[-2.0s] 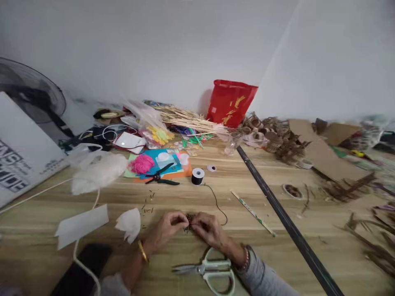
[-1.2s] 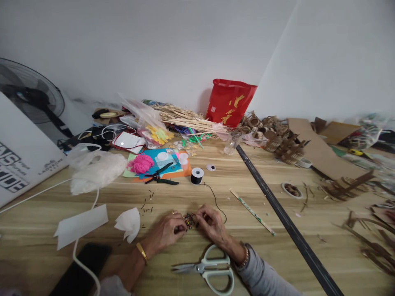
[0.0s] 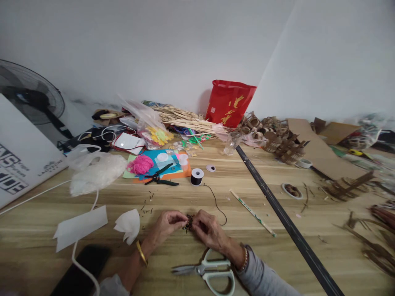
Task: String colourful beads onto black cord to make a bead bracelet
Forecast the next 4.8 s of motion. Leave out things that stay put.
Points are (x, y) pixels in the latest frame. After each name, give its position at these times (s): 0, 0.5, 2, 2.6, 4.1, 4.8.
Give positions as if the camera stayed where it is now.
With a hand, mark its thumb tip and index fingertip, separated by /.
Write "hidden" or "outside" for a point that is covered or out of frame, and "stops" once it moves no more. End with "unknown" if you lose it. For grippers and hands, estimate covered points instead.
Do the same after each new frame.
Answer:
left hand: (187, 224)/(187, 223) (187, 224)/(187, 223) (189, 227)/(187, 228) (189, 225)/(188, 228) (188, 230)/(193, 230) (190, 224)/(193, 228)
right hand: (194, 225)/(194, 229) (193, 225)/(194, 230) (191, 228)/(191, 230) (194, 235)/(195, 234) (195, 218)/(197, 223) (198, 215)/(199, 220)

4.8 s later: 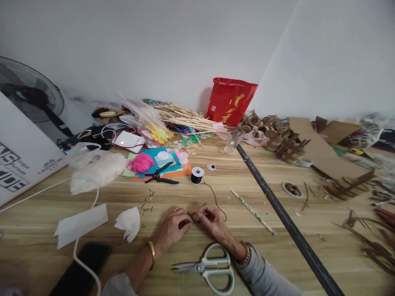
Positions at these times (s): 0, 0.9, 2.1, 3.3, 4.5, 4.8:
left hand: (190, 222)/(193, 226) (178, 224)/(181, 228) (183, 221)/(185, 223) (189, 224)/(187, 222) stops
right hand: (198, 213)/(199, 219) (197, 216)/(198, 219) (195, 221)/(196, 224) (196, 224)/(196, 228) stops

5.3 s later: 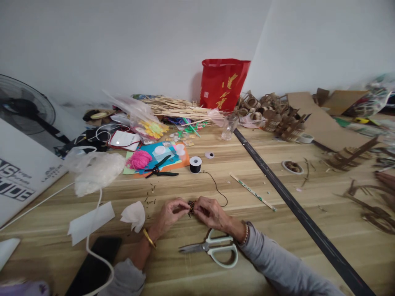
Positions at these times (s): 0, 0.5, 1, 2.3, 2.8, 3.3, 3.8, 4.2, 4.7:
black cord: (218, 192) (219, 191) (218, 191) (218, 191) (218, 191) (213, 183) (216, 192) stops
right hand: (196, 211)/(196, 214) (194, 213)/(194, 215) (192, 217)/(194, 215) (196, 207)/(195, 211) (196, 204)/(197, 208) (208, 188)/(208, 192) (195, 209)/(196, 212) (195, 211)/(196, 215) (196, 209)/(197, 212)

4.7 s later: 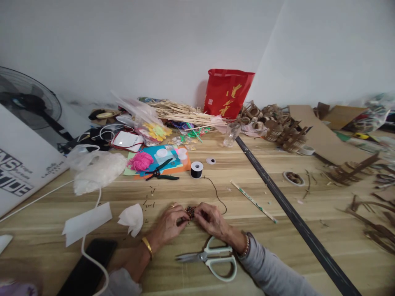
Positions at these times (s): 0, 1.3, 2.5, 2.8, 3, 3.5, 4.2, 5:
right hand: (197, 215)/(197, 218) (196, 215)/(195, 220) (195, 216)/(195, 221) (194, 217)/(194, 221) (192, 221)/(194, 222) (193, 222)/(194, 223) (193, 218)/(192, 221) (199, 207)/(199, 212)

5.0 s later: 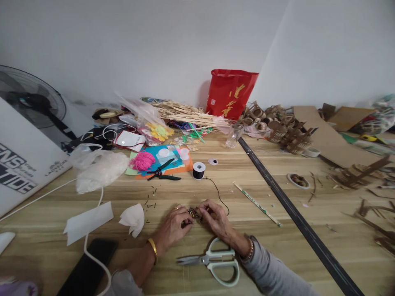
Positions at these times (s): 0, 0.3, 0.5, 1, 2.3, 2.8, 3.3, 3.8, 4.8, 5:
left hand: (191, 223)/(193, 226) (190, 223)/(192, 225) (190, 222)/(192, 224) (192, 220)/(193, 223) (192, 217)/(191, 215) (192, 217)/(192, 216) (193, 219)/(193, 218) stops
right hand: (201, 209)/(201, 214) (202, 208)/(201, 213) (201, 208)/(201, 213) (201, 208)/(200, 214) (197, 216)/(197, 220) (197, 216)/(196, 221) (197, 217)/(196, 221) (195, 220)/(196, 220) (195, 225)/(197, 222) (195, 220)/(194, 221)

